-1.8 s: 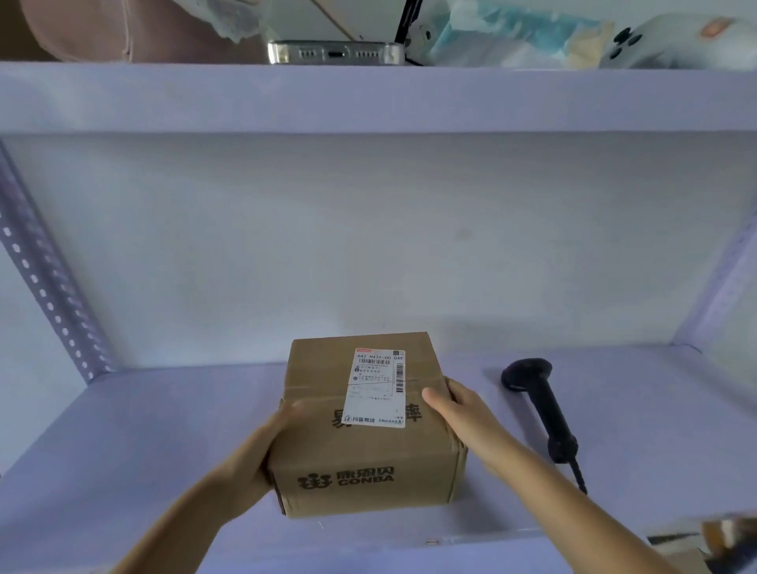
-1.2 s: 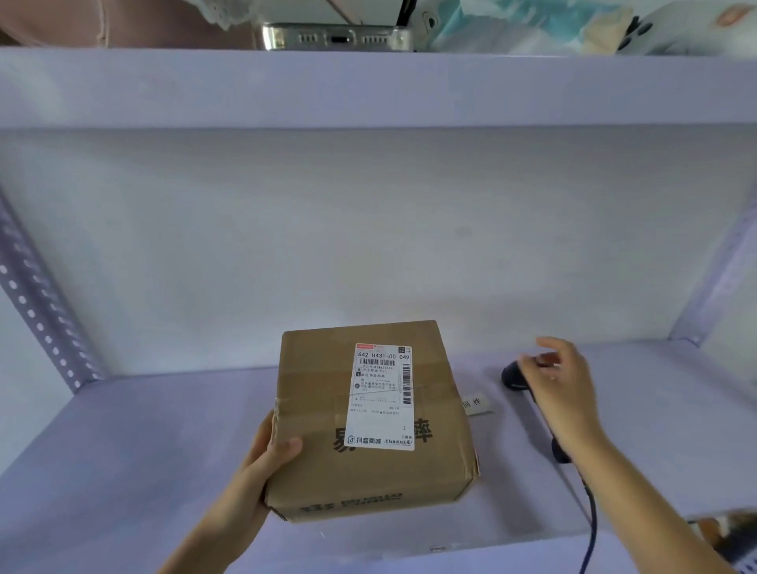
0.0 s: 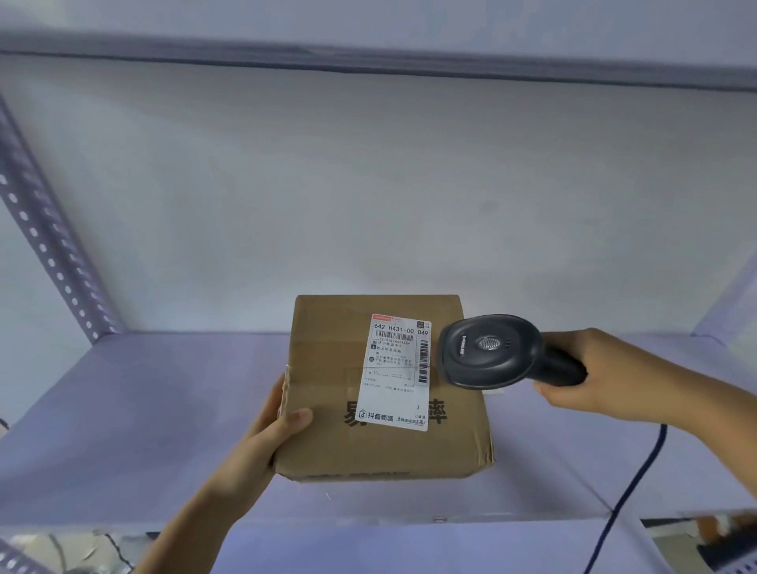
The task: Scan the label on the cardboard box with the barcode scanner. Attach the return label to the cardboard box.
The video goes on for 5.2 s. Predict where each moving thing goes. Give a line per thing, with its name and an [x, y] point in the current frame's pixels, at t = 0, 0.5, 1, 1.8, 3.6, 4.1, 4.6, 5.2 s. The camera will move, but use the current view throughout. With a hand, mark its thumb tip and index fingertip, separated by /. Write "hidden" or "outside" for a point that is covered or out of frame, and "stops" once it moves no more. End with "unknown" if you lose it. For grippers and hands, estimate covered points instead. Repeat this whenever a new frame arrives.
black barcode scanner: [511, 355] [506, 358] [507, 360] [546, 369] [537, 365] stops
left hand: [317, 418]/[320, 365] [317, 419]/[319, 363] [318, 420]/[318, 363] [320, 420]/[323, 366] [319, 393]/[330, 362] unknown
right hand: [540, 385]/[536, 386] [534, 388]/[529, 391] [534, 392]/[535, 393] [541, 386]/[547, 379] [474, 389]/[467, 404] [471, 382]/[469, 390] [474, 383]/[466, 388] [483, 366]/[478, 370]

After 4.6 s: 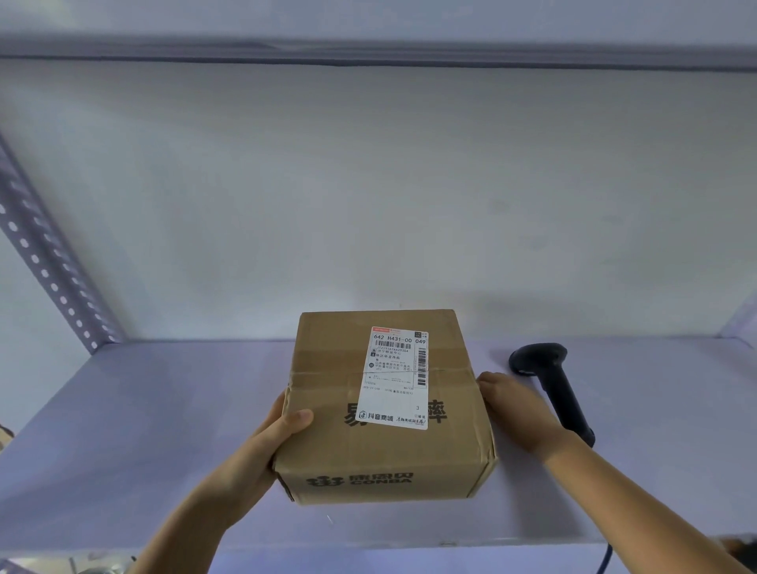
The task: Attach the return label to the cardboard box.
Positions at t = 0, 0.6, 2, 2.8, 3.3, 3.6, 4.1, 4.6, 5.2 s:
white return label sticker: hidden hidden [395, 389] [401, 392] [404, 393] [401, 403] [384, 374] [377, 360] [381, 364]
white label backing paper: hidden hidden hidden hidden hidden hidden [344, 395] [303, 417] [250, 447]
left hand: [317, 423]/[331, 378] [319, 418]/[331, 382] [366, 408]/[380, 417] [381, 406]/[388, 421] [379, 413]/[390, 423] [387, 403]/[388, 417] [323, 413]/[326, 422] [202, 473]/[201, 479] [256, 385]/[264, 391]
right hand: [483, 394]/[474, 399] [492, 376]/[487, 380] [401, 396]/[389, 388] [413, 399]/[399, 391] [421, 399]/[402, 391] [389, 407]/[387, 397] [403, 369]/[400, 385] [415, 350]/[407, 365] [411, 356]/[403, 358]

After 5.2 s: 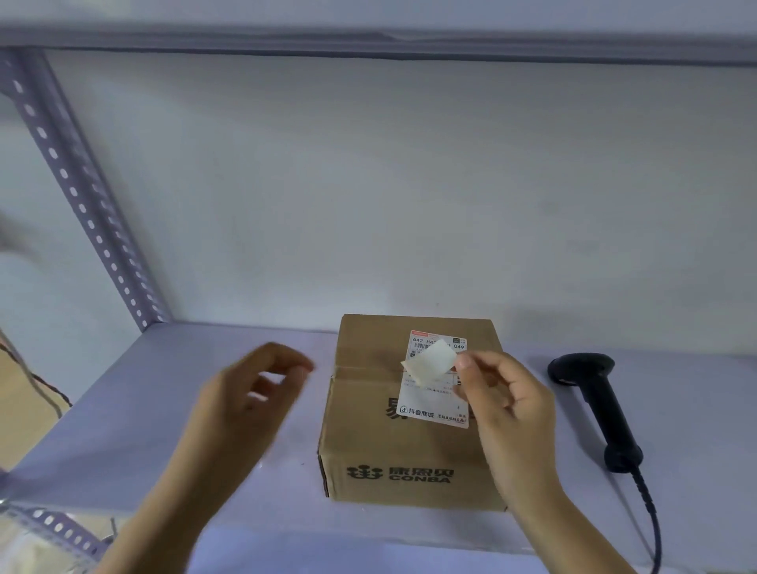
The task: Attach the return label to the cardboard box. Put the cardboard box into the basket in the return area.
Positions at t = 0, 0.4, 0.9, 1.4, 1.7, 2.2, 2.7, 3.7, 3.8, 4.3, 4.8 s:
brown cardboard box: [414, 411] [414, 411] [414, 411] [414, 411] [414, 411] [414, 411] [414, 411] [414, 411] [414, 411] [425, 424] [426, 436]
white return label sticker: [429, 362] [457, 353] [434, 342] [426, 300] [422, 312] [420, 319] [421, 319] [421, 322] [421, 322] [425, 330] [429, 336]
white label backing paper: [288, 436] [259, 449] stops
left hand: [308, 373]/[315, 379] [432, 364]/[454, 384] [395, 354]/[395, 379] [401, 295]/[393, 311] [399, 311]/[380, 320] [398, 315]/[380, 318] [397, 316]/[379, 316] [401, 355]/[376, 312] [392, 384]/[351, 325] [403, 499]/[339, 353] [393, 532]/[360, 365]
right hand: [460, 357]/[453, 357] [445, 378]/[442, 381] [484, 332]/[476, 338] [453, 296]/[456, 313] [446, 307]/[451, 320] [448, 315]/[452, 326] [443, 315]/[450, 330] [450, 358]/[464, 316] [461, 393]/[491, 334] [471, 502]/[492, 354] [465, 540]/[504, 375]

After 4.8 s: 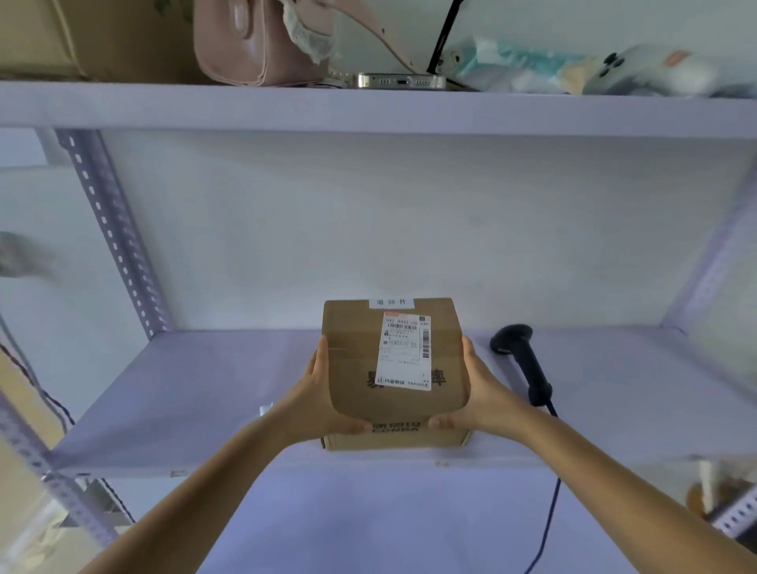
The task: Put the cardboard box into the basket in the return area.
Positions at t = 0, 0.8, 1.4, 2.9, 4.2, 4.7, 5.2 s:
brown cardboard box: [394, 372] [504, 427] outside outside outside outside outside
white return label sticker: [392, 303] [522, 349] outside outside outside outside outside
left hand: [375, 434]/[344, 330] [467, 531]/[437, 376] outside/[746, 438] outside outside outside outside
right hand: [422, 427]/[444, 327] [535, 550]/[630, 422] outside outside outside outside outside

